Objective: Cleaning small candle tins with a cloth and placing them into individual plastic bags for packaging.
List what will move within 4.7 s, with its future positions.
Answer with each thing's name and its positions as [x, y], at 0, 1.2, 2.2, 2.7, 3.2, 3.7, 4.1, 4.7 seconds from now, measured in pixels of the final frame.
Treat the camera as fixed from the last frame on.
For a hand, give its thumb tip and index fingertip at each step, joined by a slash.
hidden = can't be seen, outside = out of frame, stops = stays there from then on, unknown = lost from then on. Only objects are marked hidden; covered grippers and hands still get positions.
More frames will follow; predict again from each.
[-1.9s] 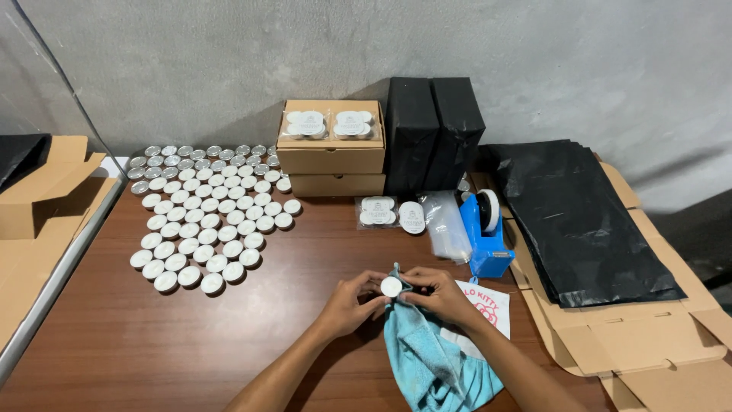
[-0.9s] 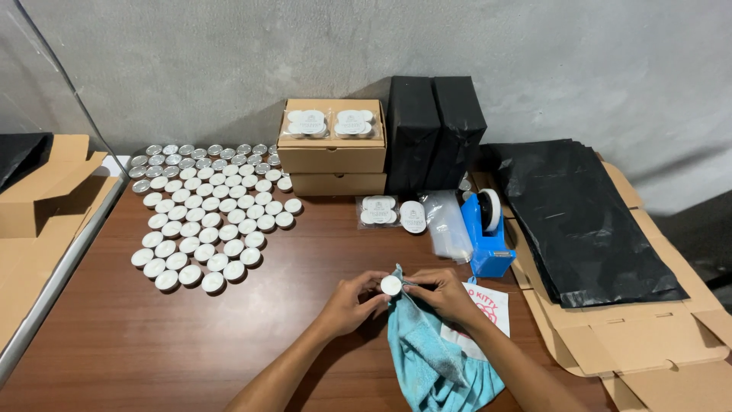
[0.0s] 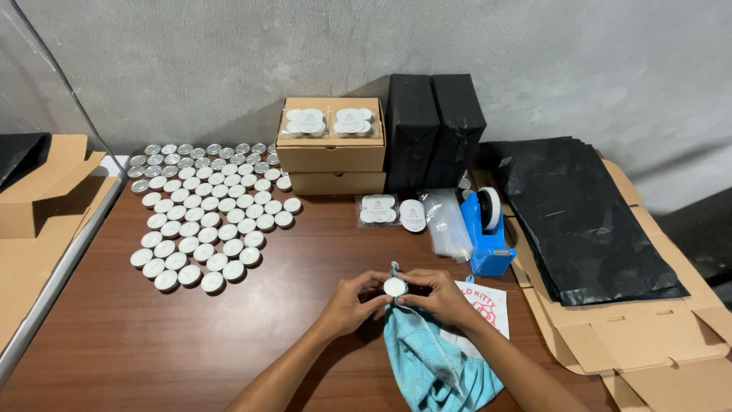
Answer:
white tealight candle tin: [395, 287] [390, 283] [373, 271] [376, 235] stops
white tealight candle tin: [249, 256] [249, 256] [249, 256] [249, 256] [252, 254] [337, 258] [354, 263] [387, 281]
left hand: [392, 300]/[393, 280] [391, 297]/[387, 276] [378, 286]/[368, 283] [371, 280]/[362, 270] [284, 254]/[260, 260] [342, 272]/[328, 263] [357, 275]/[342, 264] [390, 293]/[382, 272]
right hand: [395, 302]/[391, 275] [402, 283]/[392, 272] [408, 273]/[404, 272] [406, 274]/[402, 271] [405, 276]/[399, 273] [404, 278]/[398, 273] [405, 275]/[395, 266] [400, 283]/[390, 267]

